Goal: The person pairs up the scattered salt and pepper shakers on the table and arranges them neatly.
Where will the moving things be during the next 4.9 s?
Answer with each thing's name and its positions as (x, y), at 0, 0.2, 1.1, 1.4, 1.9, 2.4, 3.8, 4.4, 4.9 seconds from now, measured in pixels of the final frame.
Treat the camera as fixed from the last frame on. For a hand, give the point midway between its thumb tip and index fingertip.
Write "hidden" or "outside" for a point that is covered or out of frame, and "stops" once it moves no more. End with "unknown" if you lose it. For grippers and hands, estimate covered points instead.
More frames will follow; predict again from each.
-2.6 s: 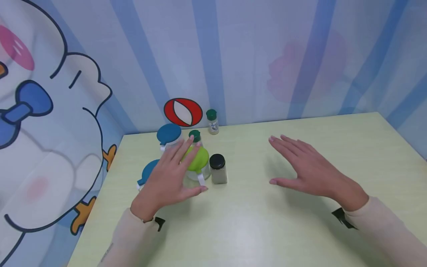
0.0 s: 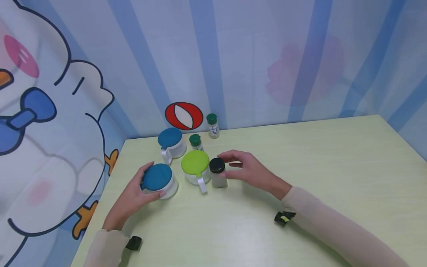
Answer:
shaker with black cap: (218, 173) (218, 173) (218, 173) (218, 173) (218, 173) (218, 173) (231, 171) (240, 169) (239, 168)
right hand: (218, 163) (216, 164) (215, 164) (214, 164) (214, 164) (214, 164) (226, 162) (235, 159) (234, 159)

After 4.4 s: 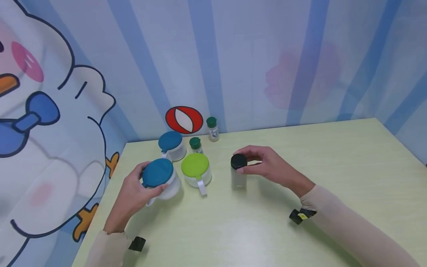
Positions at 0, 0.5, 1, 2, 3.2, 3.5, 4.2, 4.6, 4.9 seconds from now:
white seasoning jar with blue lid: (161, 178) (160, 176) (164, 166) (197, 153) (228, 158) (237, 159) (254, 163) (265, 164) (274, 166)
shaker with black cap: (239, 171) (238, 170) (241, 168) (268, 164) (303, 163) (309, 163) (325, 168) (330, 169) (334, 171)
left hand: (163, 169) (161, 167) (166, 157) (197, 147) (226, 151) (234, 152) (250, 156) (260, 157) (268, 159)
right hand: (234, 161) (233, 161) (237, 159) (263, 154) (297, 153) (303, 153) (319, 156) (323, 157) (325, 159)

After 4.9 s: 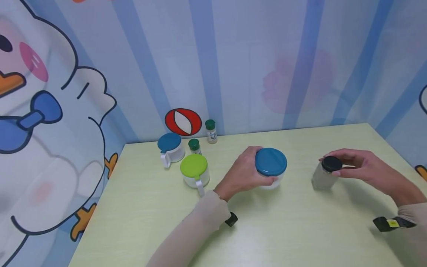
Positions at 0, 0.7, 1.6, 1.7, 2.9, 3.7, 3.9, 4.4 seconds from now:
white seasoning jar with blue lid: (270, 168) (287, 169) (303, 169) stops
left hand: (265, 161) (281, 163) (295, 162) (295, 162) (298, 161) stops

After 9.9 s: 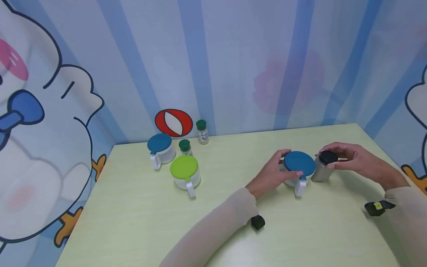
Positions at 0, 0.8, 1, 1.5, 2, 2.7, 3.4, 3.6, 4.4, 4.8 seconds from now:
left hand: (289, 158) (290, 158) (290, 158) (288, 155) (273, 150) (248, 146) (222, 144) (213, 144) (186, 149) (178, 151)
right hand: (315, 156) (316, 156) (316, 156) (316, 154) (306, 143) (277, 140) (256, 144) (250, 143) (232, 144) (225, 144)

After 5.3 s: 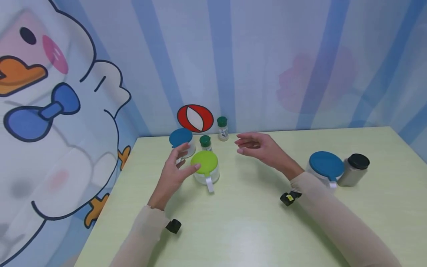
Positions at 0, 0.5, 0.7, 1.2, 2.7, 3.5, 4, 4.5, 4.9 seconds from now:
left hand: (195, 151) (200, 153) (203, 154) (206, 155) (205, 159) stops
right hand: (236, 143) (226, 142) (222, 142) (214, 139) (206, 143) stops

